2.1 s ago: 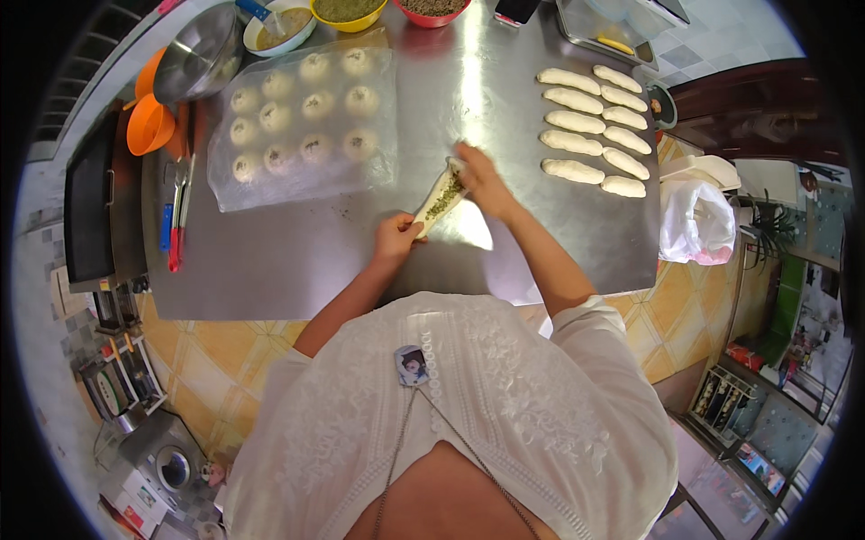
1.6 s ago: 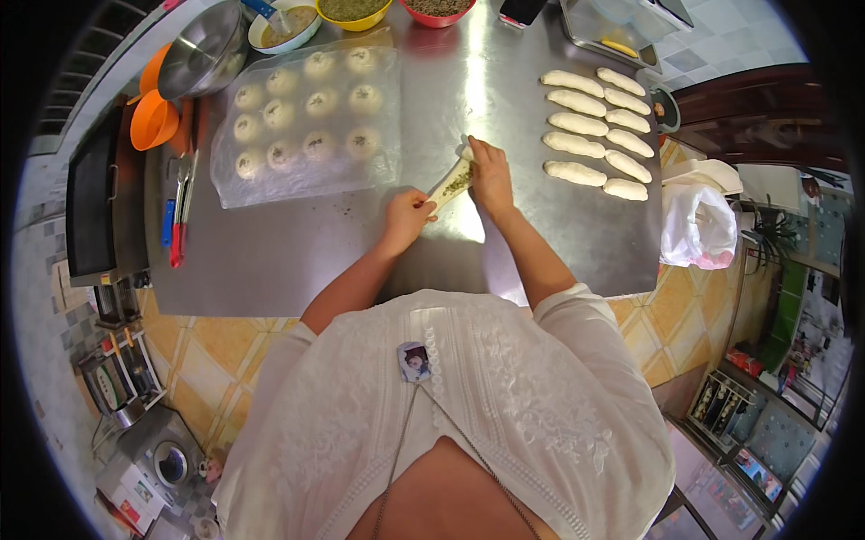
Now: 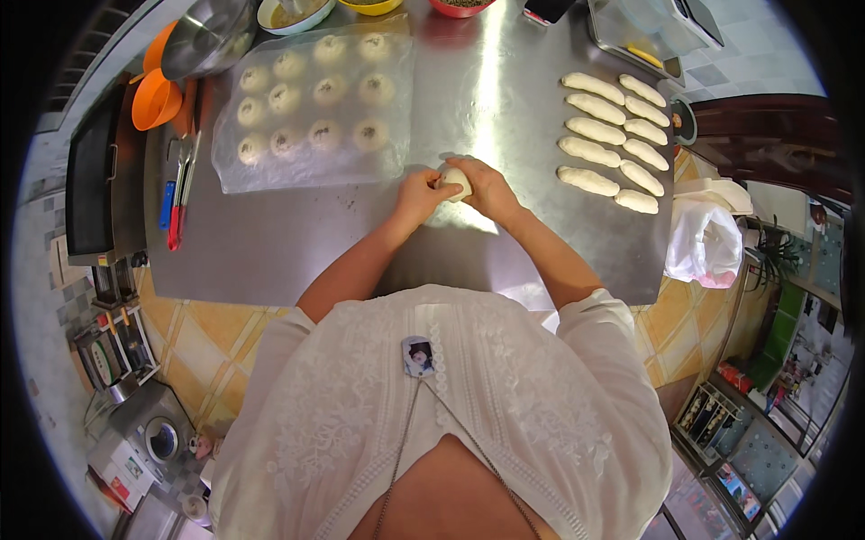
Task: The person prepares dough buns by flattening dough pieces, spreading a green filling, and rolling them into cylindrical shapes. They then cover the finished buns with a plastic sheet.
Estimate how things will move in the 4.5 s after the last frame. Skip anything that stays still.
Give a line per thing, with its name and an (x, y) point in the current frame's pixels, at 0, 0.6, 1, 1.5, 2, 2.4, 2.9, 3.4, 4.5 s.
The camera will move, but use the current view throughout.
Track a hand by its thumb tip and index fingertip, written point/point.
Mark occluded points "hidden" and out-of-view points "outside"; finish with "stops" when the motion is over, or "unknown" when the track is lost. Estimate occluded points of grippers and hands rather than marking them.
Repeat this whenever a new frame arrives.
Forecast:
pale dough piece / bun: (454, 185) (457, 183) (445, 188) (425, 55) (441, 70) (435, 56) stops
pale dough piece / bun: (593, 86) (593, 86) (593, 86) (593, 86) (593, 86) (566, 97) (462, 188) (459, 188) (458, 196)
left hand: (457, 190)/(445, 183) (432, 182)/(437, 180) (444, 186)/(446, 183) (411, 76)/(416, 73) (450, 42)/(445, 49) (496, 90)/(492, 54) (466, 209)/(461, 212) (463, 203)/(454, 209) (453, 209)/(442, 216)
right hand: (458, 196)/(448, 159) (460, 192)/(449, 169) (445, 202)/(454, 165) (423, 67)/(427, 42) (615, 99)/(611, 78) (581, 112)/(574, 97) (477, 164)/(482, 157) (441, 148)/(460, 116) (444, 145)/(468, 110)

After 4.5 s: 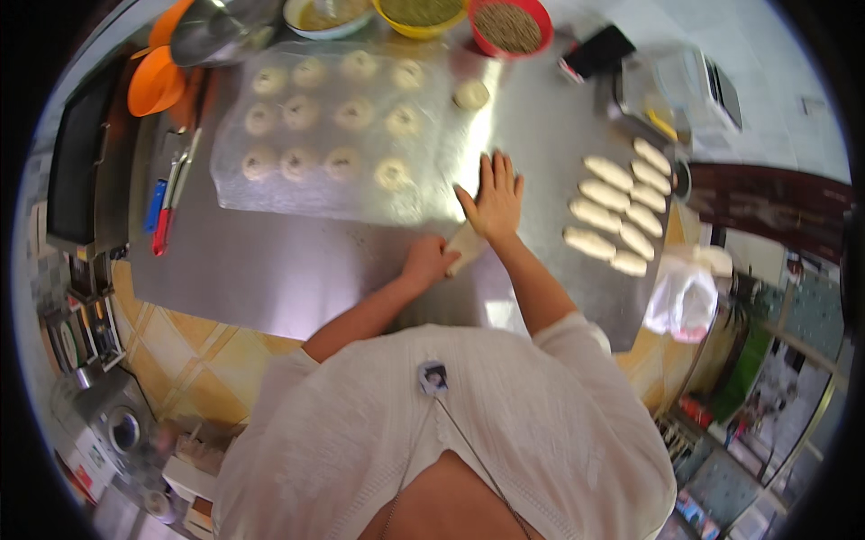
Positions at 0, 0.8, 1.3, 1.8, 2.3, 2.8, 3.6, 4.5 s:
pale dough piece / bun: (466, 243) (486, 230) (485, 228) (473, 227) (481, 232) (483, 233) (470, 230) (475, 224)
left hand: (459, 254)/(446, 258) (468, 259)/(459, 265) (461, 250)/(454, 257) (449, 246)/(447, 248) (453, 256)/(450, 259) (457, 264)/(452, 267) (448, 256)/(444, 252) (429, 246)/(433, 249)
right hand: (460, 188)/(489, 156) (356, 20)/(339, 9) (447, 62)/(427, 38) (482, 235)/(490, 207) (472, 76)/(465, 64) (437, 4)/(437, 6) (500, 207)/(495, 199) (447, 270)/(455, 246)

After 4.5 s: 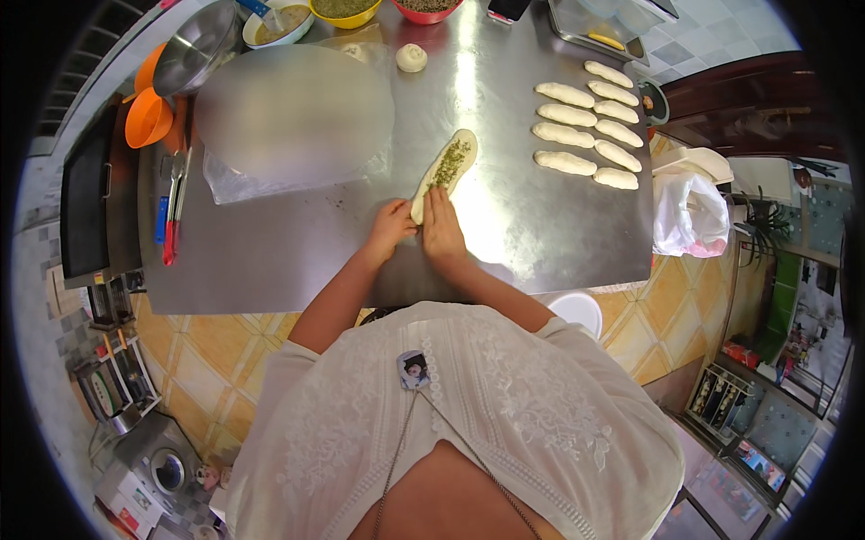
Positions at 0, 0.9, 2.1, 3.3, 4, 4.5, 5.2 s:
pale dough piece / bun: (446, 170) (446, 172) (437, 185) (421, 208) (440, 181) (449, 170) (434, 175)
left hand: (410, 202)/(416, 207) (397, 199)/(413, 209) (397, 200)/(414, 213) (411, 230)/(406, 226) (415, 210)/(411, 204) (422, 207)/(417, 199) (439, 189)/(424, 185)
right hand: (429, 218)/(431, 193) (423, 239)/(420, 213) (462, 156)/(455, 145) (438, 189)/(419, 172) (465, 159)/(455, 137) (468, 167)/(462, 141) (446, 188)/(456, 138)

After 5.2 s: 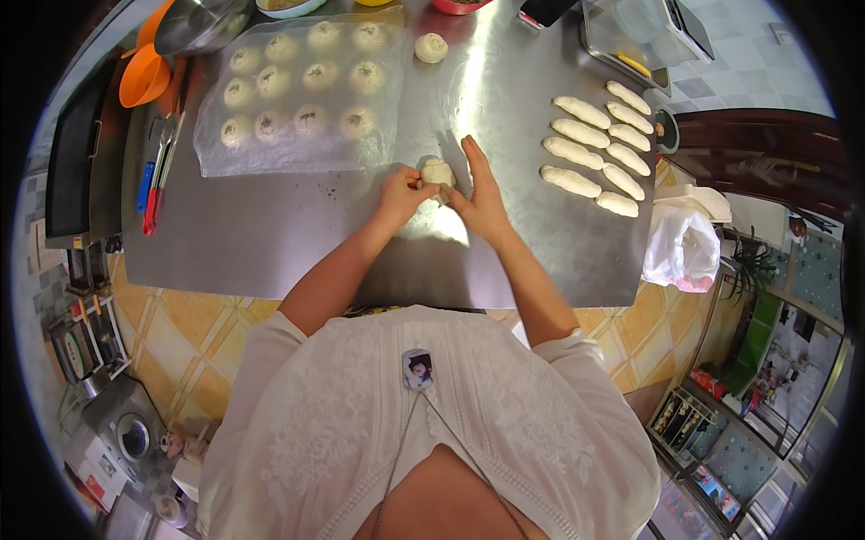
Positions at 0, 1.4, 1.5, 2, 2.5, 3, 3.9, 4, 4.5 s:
pale dough piece / bun: (437, 175) (480, 66) (476, 51) (468, 54) (472, 59) stops
pale dough piece / bun: (581, 111) (581, 111) (581, 111) (581, 111) (576, 117) (438, 181) (441, 193) (436, 193) (428, 200)
left hand: (438, 189)/(423, 181) (446, 78)/(446, 72) (442, 42)/(441, 42) (446, 38)/(439, 44) (494, 53)/(485, 53) (441, 187)/(442, 186) (449, 189)/(444, 191) (449, 191)/(445, 195) (436, 206)/(429, 210)
right hand: (447, 191)/(467, 141) (478, 81)/(483, 54) (475, 64)/(477, 42) (459, 73)/(473, 35) (587, 131)/(586, 114) (533, 84)/(551, 68) (437, 138)/(452, 112) (425, 138)/(445, 109) (407, 157)/(426, 122)

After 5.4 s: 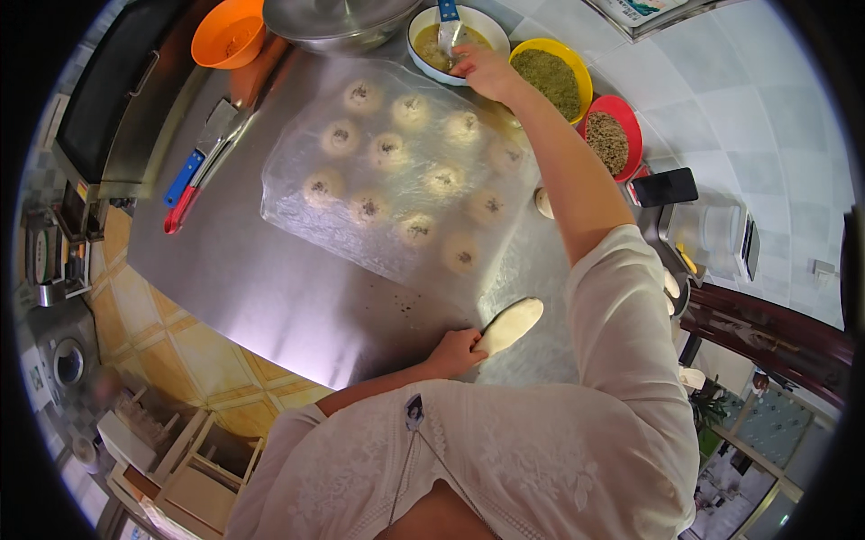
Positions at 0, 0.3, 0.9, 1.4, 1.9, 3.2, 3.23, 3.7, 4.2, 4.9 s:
pale dough piece / bun: (510, 327) (508, 323) (501, 318) (501, 321) (504, 329) (498, 316) (498, 316) (498, 315) (492, 322) (488, 329)
left hand: (487, 356)/(478, 347) (483, 348)/(475, 341) (470, 335)/(469, 333) (471, 346)/(470, 342) (473, 353)/(471, 351) (453, 337)/(455, 331) (452, 337)/(455, 331) (449, 335)/(451, 329) (451, 339)/(454, 333) (457, 345)/(458, 339)
right hand: (471, 77)/(456, 50) (530, 122)/(514, 87) (496, 339)/(515, 313) (561, 196)/(557, 175) (541, 91)/(539, 87) (464, 359)/(475, 341) (469, 357)/(479, 338) (466, 359)/(473, 342) (521, 323)/(529, 304) (515, 328)/(522, 310)

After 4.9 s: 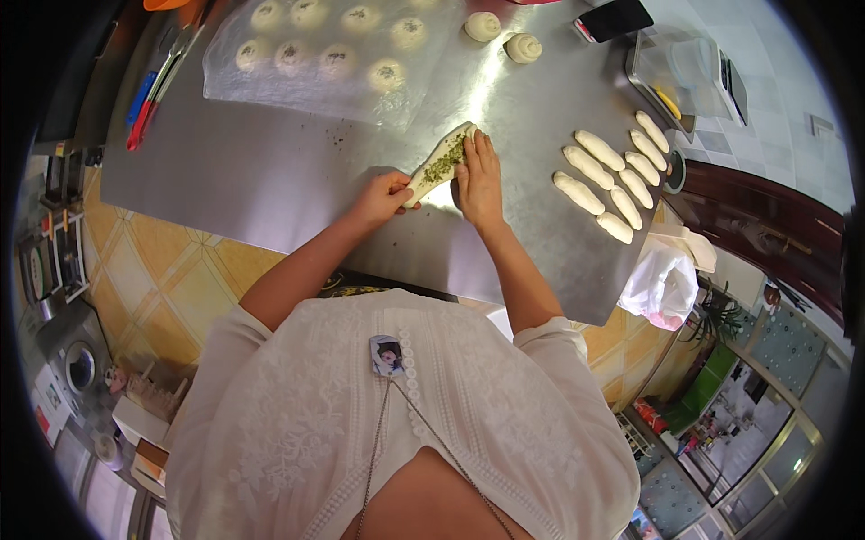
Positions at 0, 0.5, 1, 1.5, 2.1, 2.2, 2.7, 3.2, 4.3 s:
pale dough piece / bun: (441, 163) (448, 161) (433, 171) (444, 165) (468, 151) (446, 164) (443, 164) (448, 154) (542, 63)
left hand: (411, 189)/(414, 187) (414, 192)/(414, 187) (406, 198)/(408, 193) (418, 187)/(421, 186) (433, 174)/(433, 170) (438, 171)/(439, 165) (444, 170)/(430, 161) (422, 155)/(424, 156) (537, 41)/(525, 45)
right hand: (471, 158)/(473, 134) (489, 132)/(486, 117) (457, 156)/(449, 133) (464, 155)/(461, 133) (477, 160)/(484, 131) (458, 175)/(468, 141) (444, 187)/(442, 131) (450, 169)/(453, 124) (535, 67)/(550, 51)

